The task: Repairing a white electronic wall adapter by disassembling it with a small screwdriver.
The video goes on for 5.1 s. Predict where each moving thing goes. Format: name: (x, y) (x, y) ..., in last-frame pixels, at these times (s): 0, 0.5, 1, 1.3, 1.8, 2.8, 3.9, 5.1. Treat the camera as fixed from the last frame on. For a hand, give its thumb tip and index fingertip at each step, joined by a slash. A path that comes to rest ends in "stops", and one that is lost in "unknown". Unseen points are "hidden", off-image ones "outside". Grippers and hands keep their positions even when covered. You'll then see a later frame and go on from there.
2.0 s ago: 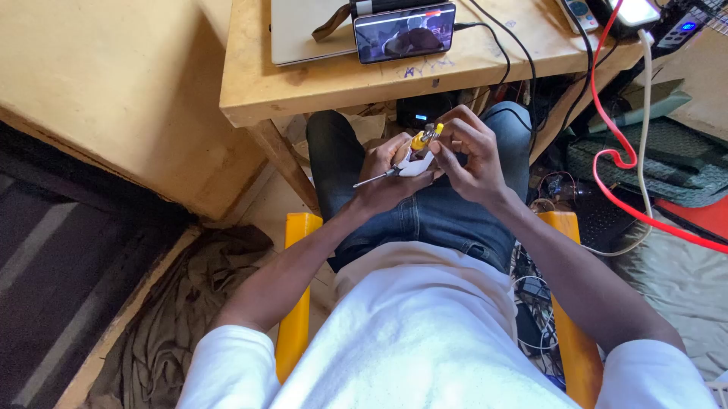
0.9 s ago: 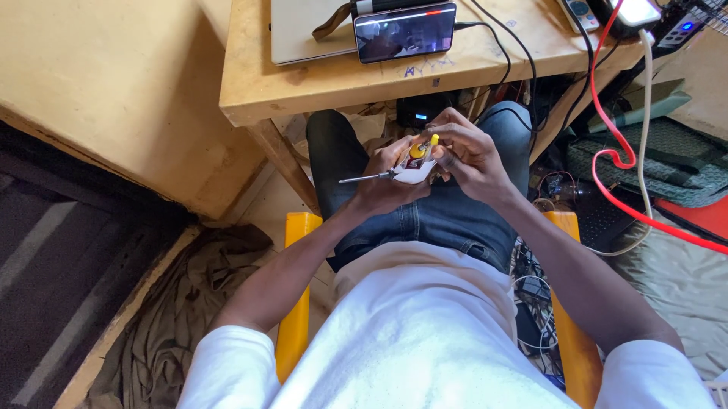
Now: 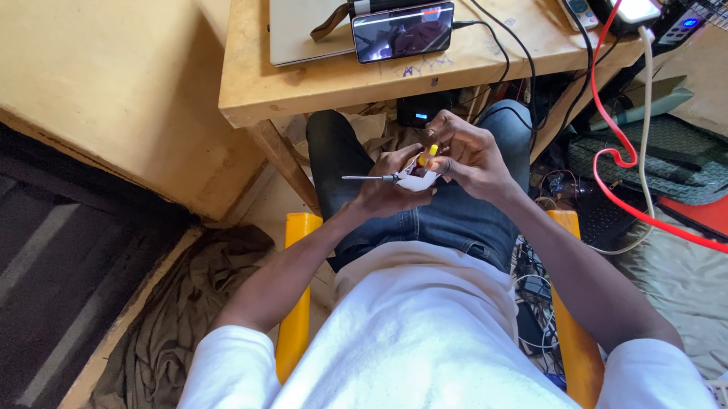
right hand: (428, 163)/(428, 155) (426, 158)/(431, 151) (427, 159)/(430, 151) (431, 159)/(419, 145) (427, 154)/(415, 132) (442, 144)/(431, 141) (443, 138)/(428, 136) (448, 134)/(435, 148)

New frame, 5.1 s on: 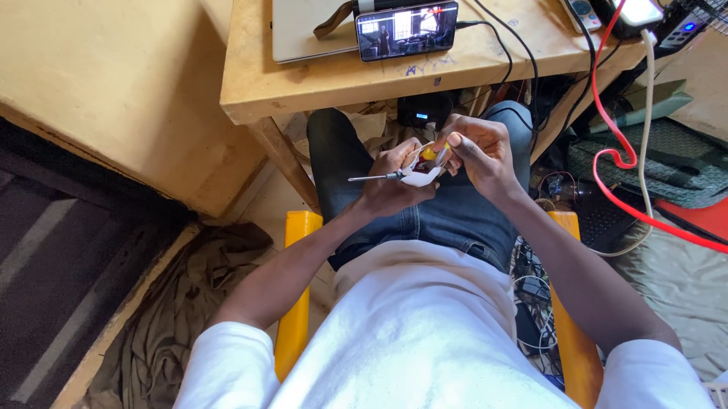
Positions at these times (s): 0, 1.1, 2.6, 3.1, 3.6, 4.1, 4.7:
left hand: (432, 176)/(420, 168) (432, 174)/(419, 168) (434, 176)/(421, 163) (429, 168)/(411, 144) (427, 174)/(416, 150) (428, 171)/(418, 149) (423, 175)/(416, 155)
right hand: (450, 134)/(437, 148) (449, 135)/(433, 137) (429, 147)/(433, 139) (446, 138)/(446, 127) (415, 162)/(417, 150) (419, 160)/(414, 141) (419, 156)/(412, 133)

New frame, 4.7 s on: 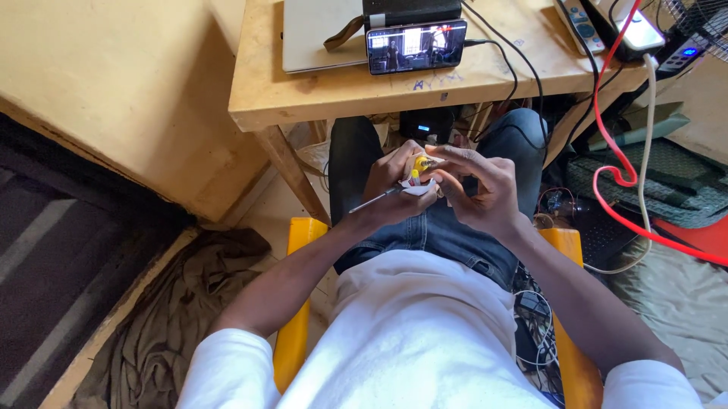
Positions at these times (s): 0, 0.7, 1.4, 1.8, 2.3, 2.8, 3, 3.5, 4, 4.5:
white casing with yellow parts and a protruding screwdriver: (417, 180) (418, 180) (421, 183) (421, 185) (421, 182) (419, 174) (420, 173) (419, 173) (415, 171) (406, 165)
left hand: (431, 188)/(424, 168) (431, 188)/(426, 168) (434, 187)/(427, 169) (436, 188)/(428, 170) (435, 184)/(428, 170) (436, 180)/(421, 165) (436, 179)/(422, 165) (440, 180)/(425, 169) (443, 185)/(428, 165) (440, 172)/(419, 158)
right hand: (430, 170)/(425, 147) (428, 168)/(422, 155) (432, 161)/(423, 157) (431, 169)/(426, 163) (426, 172)/(426, 156) (426, 170)/(427, 159) (433, 170)/(434, 149) (424, 176)/(432, 141) (435, 166)/(433, 151) (441, 155)/(435, 152)

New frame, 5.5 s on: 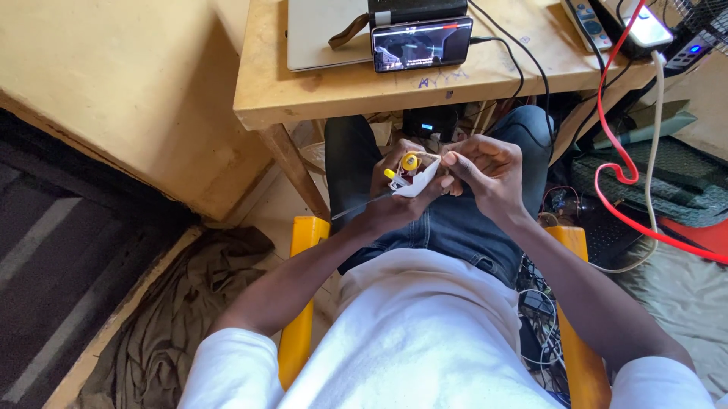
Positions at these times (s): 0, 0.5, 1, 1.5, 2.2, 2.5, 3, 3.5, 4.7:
left hand: (444, 177)/(427, 162) (447, 174)/(436, 139) (447, 185)/(435, 171) (444, 190)/(431, 178) (453, 193)/(447, 179) (454, 196)/(443, 180) (456, 205)/(437, 190) (440, 197)/(429, 183) (442, 196)/(429, 186)
right hand: (444, 156)/(444, 162) (443, 148)/(440, 153) (443, 165)/(432, 146) (429, 187)/(428, 153) (428, 178)/(437, 169) (432, 178)/(442, 170) (435, 190)/(439, 172) (430, 186)/(441, 176) (430, 189)/(444, 182)

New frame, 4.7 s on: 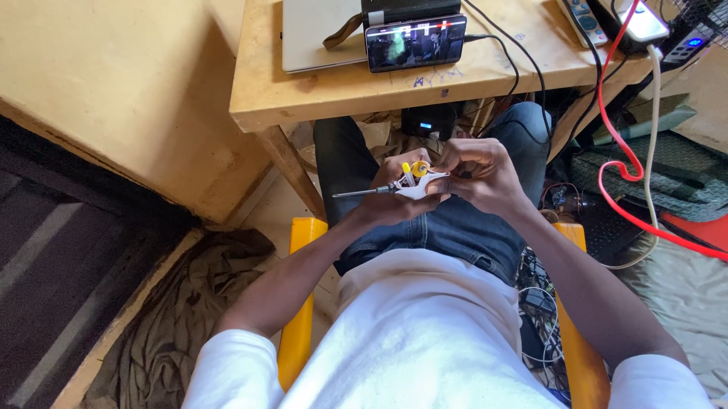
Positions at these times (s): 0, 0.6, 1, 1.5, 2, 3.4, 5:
white casing with yellow parts and a protruding screwdriver: (417, 183) (418, 183) (419, 182) (419, 182) (419, 182) (415, 170) (399, 144)
left hand: (439, 194)/(425, 184) (439, 195)/(425, 186) (439, 196)/(427, 185) (439, 196)/(427, 184) (439, 194)/(427, 183) (446, 184)/(428, 171) (395, 143)/(428, 147)
right hand: (426, 187)/(440, 180) (429, 185)/(437, 178) (430, 184)/(440, 178) (431, 183)/(440, 176) (429, 185)/(442, 181) (429, 173)/(429, 155) (419, 169)/(433, 126)

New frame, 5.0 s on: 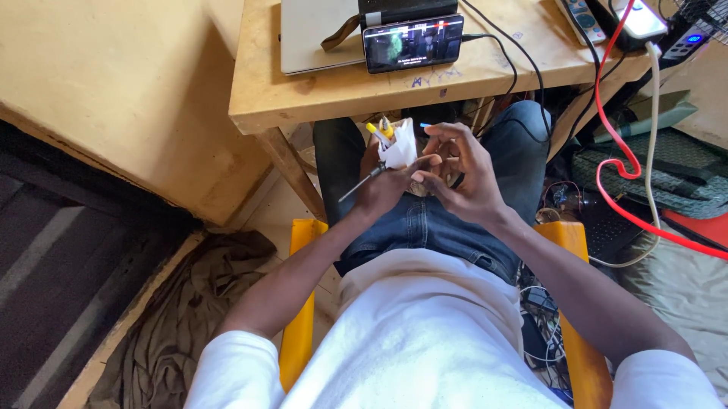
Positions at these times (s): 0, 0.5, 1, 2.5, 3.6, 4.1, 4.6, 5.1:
white casing with yellow parts and a protruding screwdriver: (396, 145) (407, 150) (408, 151) (404, 152) (410, 152) (412, 152) (409, 153) (406, 157)
left hand: (392, 145)/(424, 148) (426, 170)/(408, 133) (433, 176)/(414, 154) (435, 170)/(406, 143) (434, 164)/(423, 140) (438, 165)/(424, 131) (438, 170)/(423, 130) (439, 181)/(425, 139)
right hand: (415, 170)/(428, 127) (417, 166)/(422, 136) (423, 159)/(428, 137) (411, 176)/(424, 145) (444, 146)/(444, 144) (442, 145)/(443, 141) (419, 160)/(413, 164) (417, 166)/(413, 167)

